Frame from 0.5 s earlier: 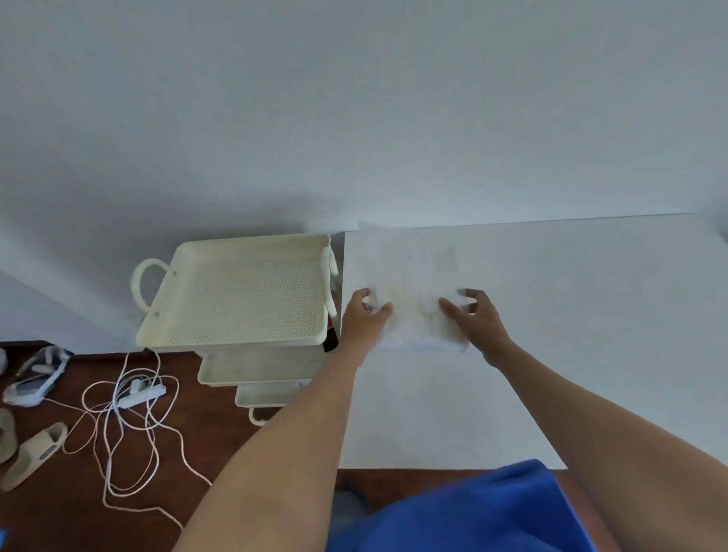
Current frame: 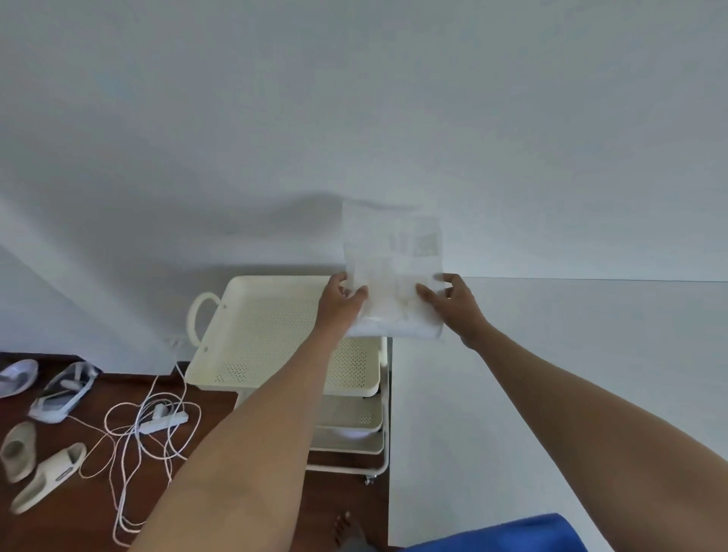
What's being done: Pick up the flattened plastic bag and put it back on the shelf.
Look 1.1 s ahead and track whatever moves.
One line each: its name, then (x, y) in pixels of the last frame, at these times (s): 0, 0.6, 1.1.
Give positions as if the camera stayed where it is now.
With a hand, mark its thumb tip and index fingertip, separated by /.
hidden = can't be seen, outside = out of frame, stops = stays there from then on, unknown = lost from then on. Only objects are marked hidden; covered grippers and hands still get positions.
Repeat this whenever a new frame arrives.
translucent white plastic bag: (392, 271) (306, 300) (305, 341)
left hand: (364, 286)/(349, 276) (279, 315)/(272, 312) (280, 351)/(271, 352)
right hand: (418, 287)/(433, 280) (328, 319)/(342, 309) (321, 358)/(338, 353)

